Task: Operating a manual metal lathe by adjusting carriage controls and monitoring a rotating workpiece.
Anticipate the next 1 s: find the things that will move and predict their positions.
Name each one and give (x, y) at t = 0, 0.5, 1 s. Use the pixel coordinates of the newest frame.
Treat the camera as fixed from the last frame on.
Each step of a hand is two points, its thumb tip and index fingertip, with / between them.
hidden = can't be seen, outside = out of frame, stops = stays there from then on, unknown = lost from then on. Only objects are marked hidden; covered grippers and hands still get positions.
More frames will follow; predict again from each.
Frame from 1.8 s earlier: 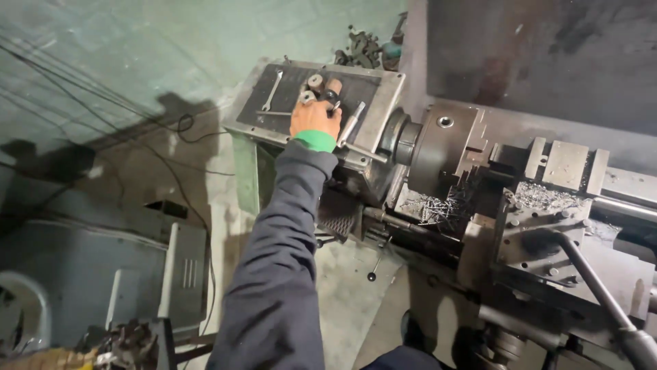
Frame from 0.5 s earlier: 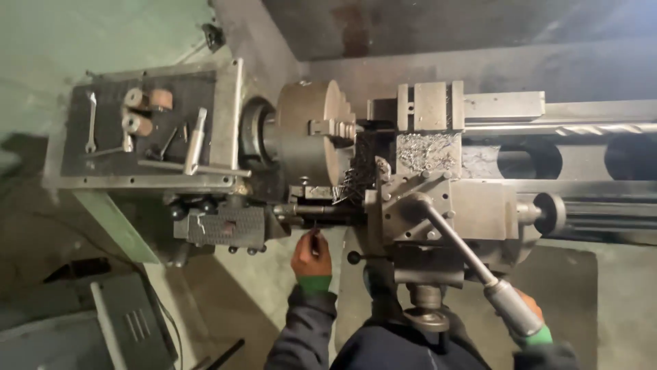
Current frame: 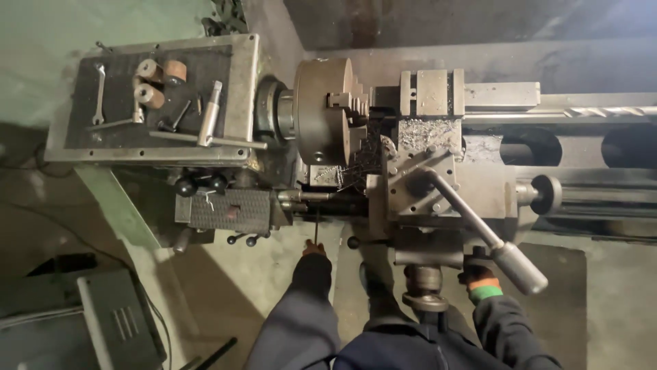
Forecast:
left hand: (323, 243)/(311, 242) (344, 241)/(337, 238) (392, 274)/(443, 297)
right hand: (461, 270)/(459, 276) (467, 254)/(457, 257) (506, 249)/(466, 256)

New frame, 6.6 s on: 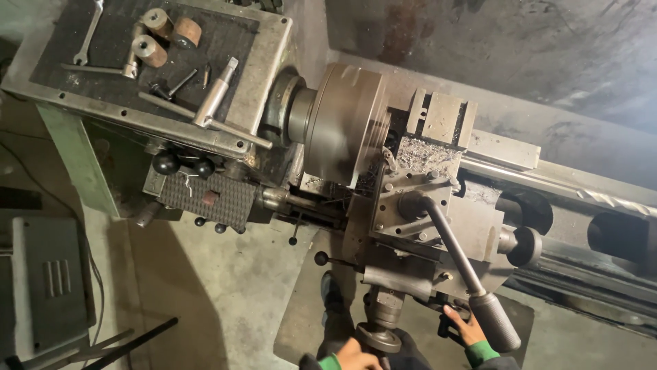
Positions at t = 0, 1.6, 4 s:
metal cross-slide handwheel with dial: (378, 337) (374, 339) (359, 355)
dark carriage handwheel: (452, 308) (445, 308) (432, 327)
left hand: (373, 365)/(385, 345) (390, 369)/(396, 366) outside/(360, 359)
right hand: (447, 309)/(455, 300) (439, 343)/(447, 336) (454, 329)/(439, 320)

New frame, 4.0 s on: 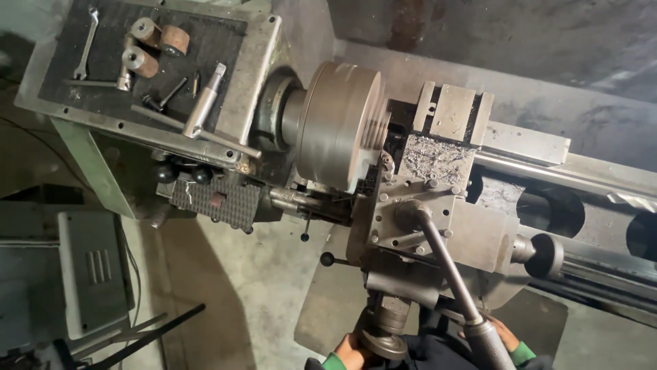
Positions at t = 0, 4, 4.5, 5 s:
metal cross-slide handwheel with dial: (382, 343) (370, 346) stops
left hand: (378, 369)/(382, 348) (352, 342)/(357, 356) (348, 329)/(355, 332) unknown
right hand: (484, 321)/(468, 309) (456, 318)/(455, 315) (454, 317)/(452, 315) (455, 321)/(451, 318)

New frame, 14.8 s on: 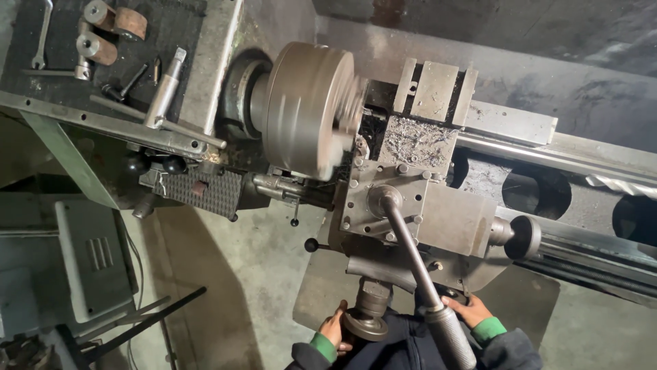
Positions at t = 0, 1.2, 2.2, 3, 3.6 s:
left hand: (340, 301)/(352, 323) (349, 334)/(367, 334) (366, 329)/(370, 329) (378, 351)/(374, 333) (397, 341)/(388, 343)

